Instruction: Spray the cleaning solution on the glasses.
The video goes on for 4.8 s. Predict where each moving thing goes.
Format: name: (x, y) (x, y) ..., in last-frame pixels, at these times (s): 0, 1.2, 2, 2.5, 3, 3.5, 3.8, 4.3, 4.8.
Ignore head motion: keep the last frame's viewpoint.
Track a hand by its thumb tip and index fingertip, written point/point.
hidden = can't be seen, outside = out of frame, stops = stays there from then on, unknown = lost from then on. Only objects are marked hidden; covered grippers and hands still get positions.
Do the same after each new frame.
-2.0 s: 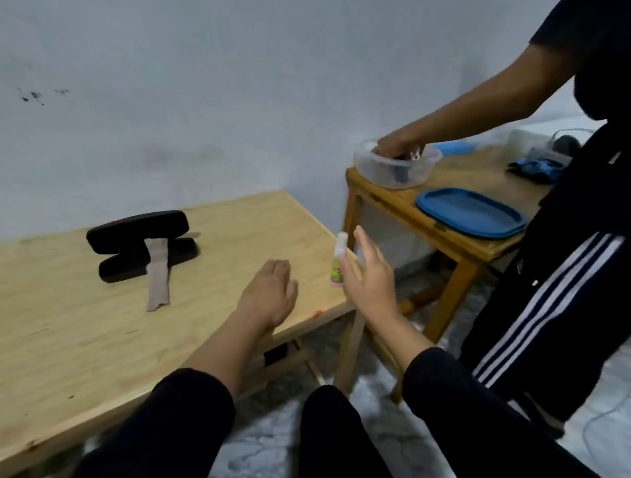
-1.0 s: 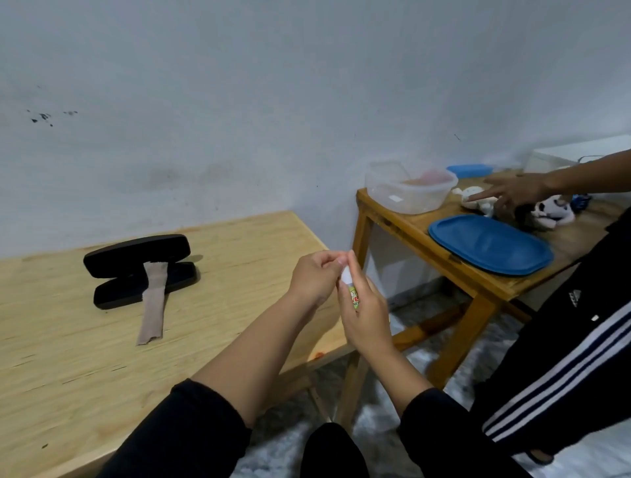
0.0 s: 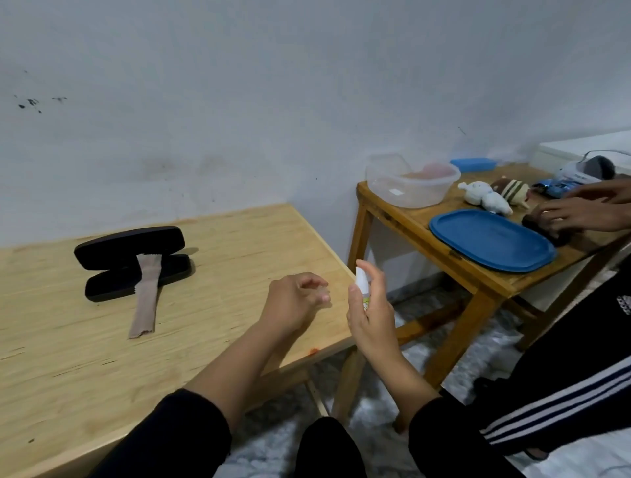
small spray bottle with green label: (365, 294) (274, 261) outside outside outside outside outside outside outside
left hand: (332, 292)/(330, 284) (200, 244)/(182, 237) outside outside outside outside outside outside outside
right hand: (349, 283)/(351, 262) (261, 249)/(261, 221) outside outside outside outside outside outside outside

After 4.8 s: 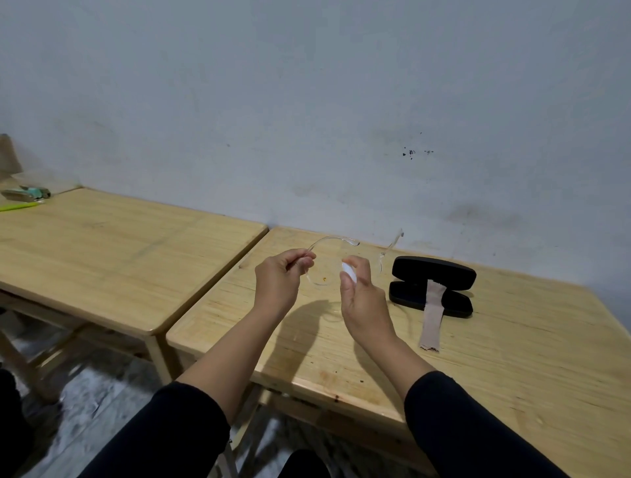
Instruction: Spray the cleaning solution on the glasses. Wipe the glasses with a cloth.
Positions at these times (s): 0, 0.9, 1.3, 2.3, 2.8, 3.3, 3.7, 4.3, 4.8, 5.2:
small spray bottle with green label: (350, 277) (344, 300) (405, 282) outside outside outside stops
clear-framed glasses: (340, 264) (346, 247) (358, 248) (526, 291) (520, 289) (457, 263) (355, 254) (333, 265) (343, 269) (351, 276)
left hand: (307, 258)/(316, 255) (304, 247)/(313, 244) (320, 247)/(328, 243) (491, 281)/(500, 280) (486, 278)/(496, 277) (422, 257)/(431, 255) (327, 252)/(332, 249) (307, 259)/(314, 257) (317, 262)/(322, 258) (324, 269)/(329, 266)
right hand: (344, 272)/(343, 260) (344, 271)/(339, 268) (403, 279)/(399, 263) outside outside (601, 326)/(611, 312) (448, 303)/(447, 288) (422, 290)/(413, 292) (421, 304)/(414, 292) (422, 325)/(423, 323)

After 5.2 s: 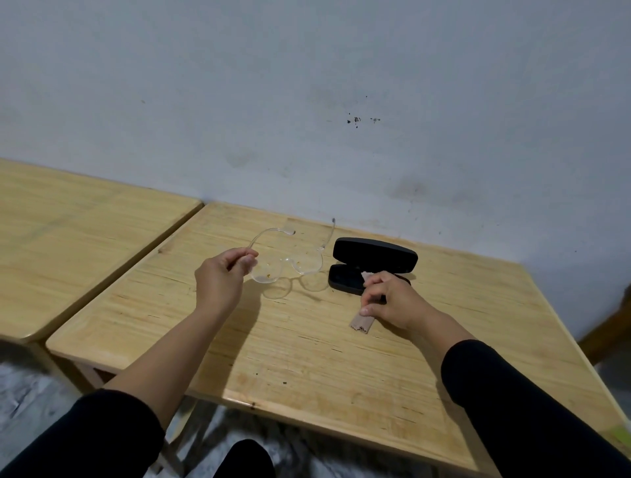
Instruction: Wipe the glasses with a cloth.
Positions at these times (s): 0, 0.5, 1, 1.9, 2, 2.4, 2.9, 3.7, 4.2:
clear-framed glasses: (287, 261) (320, 274) (361, 292) (354, 302) (354, 306) (346, 310) (342, 309) (354, 305) (364, 297)
beige cleaning cloth: (367, 307) (370, 285) (386, 291) (376, 303) (376, 307) (369, 316) (363, 312) (376, 301) (375, 299)
left hand: (251, 255)/(256, 252) (280, 267)/(285, 263) (319, 282)/(328, 280) (316, 290)/(326, 289) (317, 293)/(328, 292) (309, 294)/(317, 293) (304, 296)/(312, 295) (317, 297)/(325, 298) (322, 286)/(333, 288)
right hand: (360, 313)/(361, 312) (378, 284)/(376, 288) (399, 288)/(404, 292) (385, 306)/(385, 297) (384, 310)/(386, 300) (376, 311)/(375, 300) (370, 304)/(395, 310) (382, 300)/(382, 291) (378, 295)/(379, 288)

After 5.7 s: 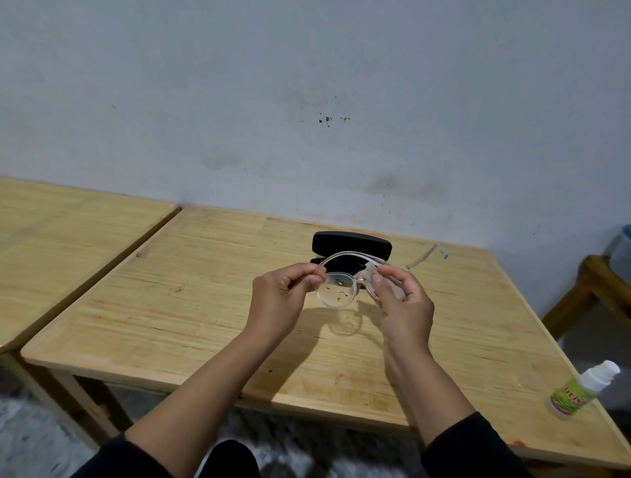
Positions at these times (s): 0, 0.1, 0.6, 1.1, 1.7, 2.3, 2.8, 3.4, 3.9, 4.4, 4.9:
clear-framed glasses: (357, 280) (355, 278) (349, 276) (347, 275) (331, 276) (353, 278) (329, 280) (334, 260) (327, 260) (345, 268) (349, 278)
beige cleaning cloth: (370, 278) (367, 276) (376, 271) (353, 279) (354, 286) (362, 279) (359, 292) (327, 278) (316, 286) (321, 284) (310, 292)
left hand: (316, 276)/(327, 275) (313, 273)/(324, 271) (305, 270)/(315, 268) (304, 266)/(315, 264) (286, 265)/(297, 264) (307, 275)/(320, 273) (289, 261)/(298, 264) (300, 267)/(308, 265) (290, 265)/(297, 263) (305, 280)/(316, 273) (301, 274)/(314, 271)
right hand: (374, 274)/(374, 268) (370, 276)/(368, 269) (379, 272)/(380, 264) (362, 278)/(355, 270) (361, 286)/(352, 280) (367, 281)/(364, 271) (365, 296)/(358, 290) (333, 273)/(328, 266) (320, 283)/(317, 271) (324, 281)/(323, 267) (311, 288)/(302, 279)

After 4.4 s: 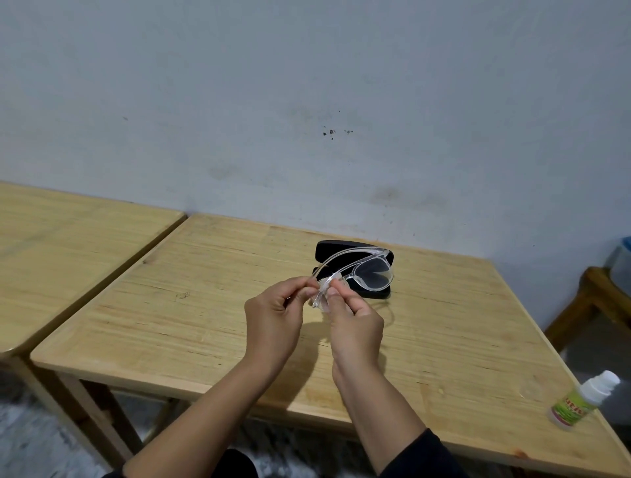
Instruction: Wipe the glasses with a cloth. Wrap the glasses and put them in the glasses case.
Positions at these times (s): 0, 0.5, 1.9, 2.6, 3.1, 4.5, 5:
clear-framed glasses: (348, 276) (352, 286) (355, 274) (371, 277) (347, 280) (265, 252) (178, 284)
beige cleaning cloth: (324, 292) (314, 300) (313, 302) (335, 297) (317, 300) (303, 300) (288, 322)
left hand: (309, 287)/(320, 281) (305, 282)/(318, 279) (306, 276)/(317, 277) (325, 289)/(338, 290) (303, 284)/(312, 285) (227, 270)/(232, 261) (139, 310)/(148, 295)
right hand: (328, 288)/(327, 275) (315, 296)/(306, 286) (325, 294)/(315, 286) (337, 287)/(334, 274) (327, 300)/(320, 293) (307, 309)/(299, 300) (295, 327)/(289, 316)

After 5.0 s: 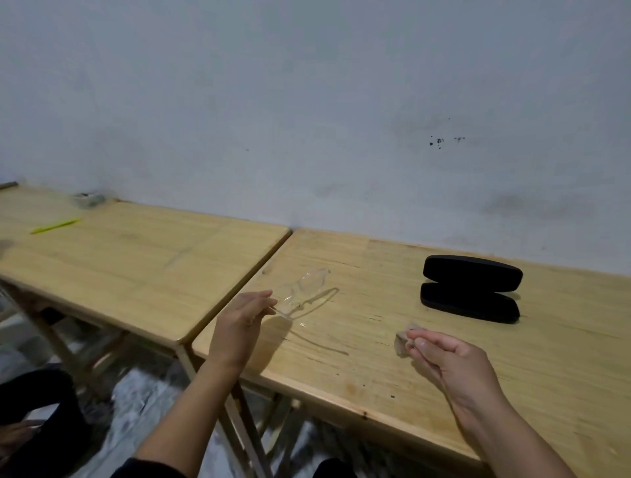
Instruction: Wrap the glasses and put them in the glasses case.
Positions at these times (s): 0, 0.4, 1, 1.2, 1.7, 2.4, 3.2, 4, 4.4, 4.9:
beige cleaning cloth: (405, 340) (406, 343) (444, 336) (473, 340) (466, 352) (487, 349) (502, 348) (548, 318) (549, 337) (519, 339)
left hand: (267, 315)/(274, 303) (267, 324)/(278, 308) (433, 341)/(439, 317) (455, 339)/(466, 337) (468, 324)/(477, 321) (482, 311)/(487, 307) (503, 307)/(507, 280) (499, 295)/(500, 298) (495, 318)/(503, 304) (487, 291)/(472, 304)
right hand: (413, 346)/(406, 334) (415, 350)/(408, 338) (449, 337)/(447, 319) (481, 340)/(478, 322) (487, 319)/(478, 319) (493, 318)/(502, 308) (521, 303)/(523, 304) (596, 270)/(599, 272) (601, 279)/(606, 280) (586, 288)/(589, 289)

